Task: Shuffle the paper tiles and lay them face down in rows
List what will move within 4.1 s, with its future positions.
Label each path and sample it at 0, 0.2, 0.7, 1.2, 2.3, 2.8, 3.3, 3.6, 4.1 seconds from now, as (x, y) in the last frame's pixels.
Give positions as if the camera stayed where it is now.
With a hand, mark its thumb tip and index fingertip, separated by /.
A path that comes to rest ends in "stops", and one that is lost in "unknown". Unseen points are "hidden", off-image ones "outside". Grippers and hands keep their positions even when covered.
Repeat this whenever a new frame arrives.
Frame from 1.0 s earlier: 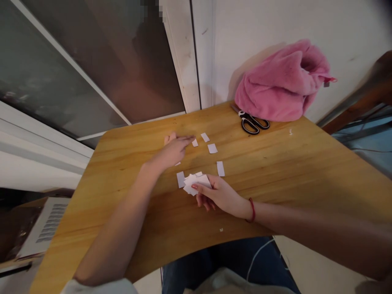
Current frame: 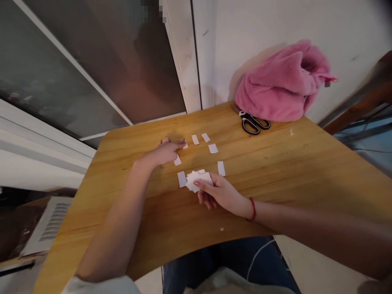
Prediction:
stack of white paper tiles: (198, 180) (201, 175) (208, 166) (206, 168) (203, 171) (203, 176) (201, 172) (201, 173) (206, 168)
right hand: (194, 181)/(197, 187) (196, 175)/(198, 181) (204, 166)/(200, 174) (204, 166)/(200, 176) (201, 169)/(204, 179) (199, 172)/(203, 181) (199, 172)/(203, 180) (199, 171)/(204, 180) (203, 167)/(203, 175)

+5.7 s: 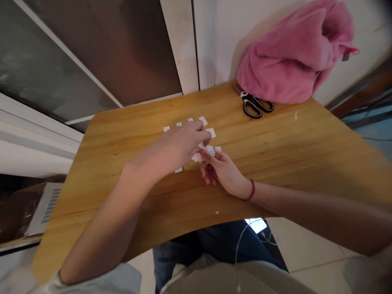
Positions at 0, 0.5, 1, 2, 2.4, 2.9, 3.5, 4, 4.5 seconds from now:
stack of white paper tiles: (205, 154) (202, 155) (199, 156) (197, 161) (187, 182) (186, 185) (196, 161) (193, 169) (187, 190)
white paper tile: hidden hidden hidden (190, 152) (186, 155) (191, 160) hidden hidden hidden
white paper tile: hidden hidden hidden hidden hidden hidden hidden (180, 155) (203, 156)
left hand: (203, 147)/(203, 150) (200, 145)/(199, 149) (195, 145)/(192, 147) (187, 151)/(185, 152) (181, 148)/(179, 150) (187, 155)/(186, 157) (190, 155)/(186, 157) (179, 146)/(176, 150) (202, 151)/(201, 153)
right hand: (200, 149)/(201, 160) (199, 152)/(200, 162) (197, 154)/(200, 164) (191, 163)/(195, 169) (184, 188)/(194, 196) (183, 191)/(196, 200) (191, 163)/(200, 177) (190, 173)/(194, 178) (183, 195)/(189, 198)

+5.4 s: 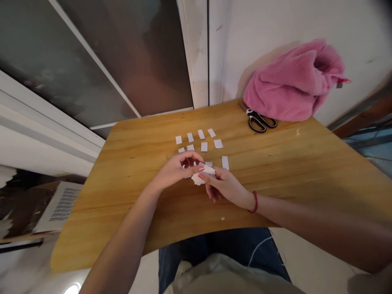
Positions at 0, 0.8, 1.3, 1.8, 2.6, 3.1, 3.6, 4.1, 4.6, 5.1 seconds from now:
stack of white paper tiles: (203, 174) (201, 176) (201, 175) (204, 168) (204, 170) (207, 168) (206, 167) (204, 170) (202, 175) (203, 170)
left hand: (202, 166)/(201, 164) (177, 172)/(173, 171) (192, 169)/(188, 166) (199, 173)/(193, 165) (170, 154)/(163, 152) (204, 162)/(199, 163) (199, 159)/(195, 159) (199, 163)/(196, 164) (168, 139)/(166, 140) (178, 144)/(178, 148)
right hand: (198, 175)/(204, 181) (196, 178)/(203, 183) (198, 176)/(203, 182) (202, 170)/(206, 176) (201, 172)/(208, 179) (202, 168)/(207, 175) (202, 167)/(209, 175) (202, 169)/(207, 176) (199, 173)/(206, 181) (202, 169)/(208, 179)

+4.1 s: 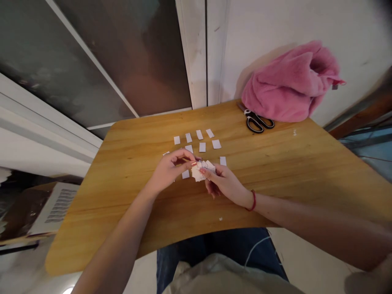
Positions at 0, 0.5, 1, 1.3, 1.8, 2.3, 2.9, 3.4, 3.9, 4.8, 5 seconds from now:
stack of white paper tiles: (203, 170) (201, 175) (201, 170) (201, 169) (204, 168) (201, 171) (211, 162) (210, 160) (205, 168) (207, 163) (207, 162)
white paper tile: hidden hidden hidden hidden (195, 167) (166, 132) (170, 131) stops
white paper tile: hidden hidden hidden hidden hidden hidden hidden (195, 147) (192, 140) (187, 129) (187, 129)
left hand: (197, 163)/(194, 164) (166, 139)/(164, 140) (176, 145)/(176, 148) (200, 176)/(194, 174) (196, 172)/(188, 170) (167, 131)/(164, 133) (207, 156)/(204, 153) (193, 139)/(189, 141) unknown
right hand: (200, 169)/(205, 176) (198, 173)/(204, 181) (200, 169)/(206, 179) (199, 171)/(202, 178) (201, 167)/(205, 174) (199, 171)/(204, 180) (207, 159)/(209, 170) (208, 157)/(210, 167) (202, 166)/(205, 175) (206, 160)/(205, 169) (206, 159)/(207, 169)

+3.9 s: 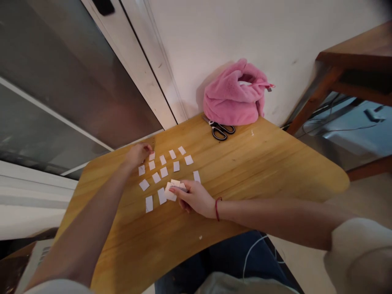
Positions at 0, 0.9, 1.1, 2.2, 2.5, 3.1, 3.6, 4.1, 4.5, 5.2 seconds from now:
stack of white paper tiles: (175, 189) (176, 184) (176, 183) (176, 182) (180, 180) (177, 186) (177, 185) (175, 187) (178, 180) (178, 182)
white paper tile: (157, 164) (151, 155) stops
white paper tile: hidden hidden hidden (168, 184) (166, 184) (160, 148) stops
right hand: (170, 188)/(178, 196) (172, 182)/(177, 189) (173, 181)/(178, 189) (173, 180)/(179, 189) (174, 179)/(179, 188) (173, 186)/(180, 189) (174, 185)/(180, 189) (172, 187)/(178, 191) (176, 180)/(179, 186) (175, 183)/(180, 188)

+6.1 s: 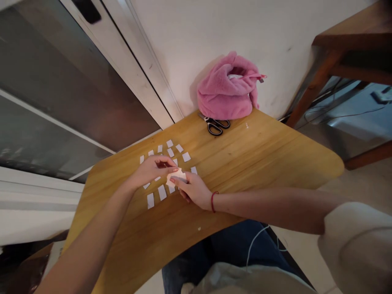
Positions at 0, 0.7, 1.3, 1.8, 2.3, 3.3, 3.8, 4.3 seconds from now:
stack of white paper tiles: (176, 178) (174, 181) (175, 180) (169, 211) (174, 216) (185, 227) (183, 227) (176, 212)
left hand: (178, 169)/(175, 171) (178, 137)/(175, 136) (169, 181)/(167, 178) (165, 216)/(166, 208) (177, 232)/(182, 222) (133, 206)/(133, 203) (136, 206)/(139, 203) (135, 209)/(130, 196)
right hand: (170, 179)/(178, 186) (169, 181)/(176, 187) (169, 181)/(178, 190) (160, 215)/(174, 223) (183, 230)/(192, 239) (175, 228)/(188, 231) (174, 226)/(188, 230) (167, 211)/(183, 216)

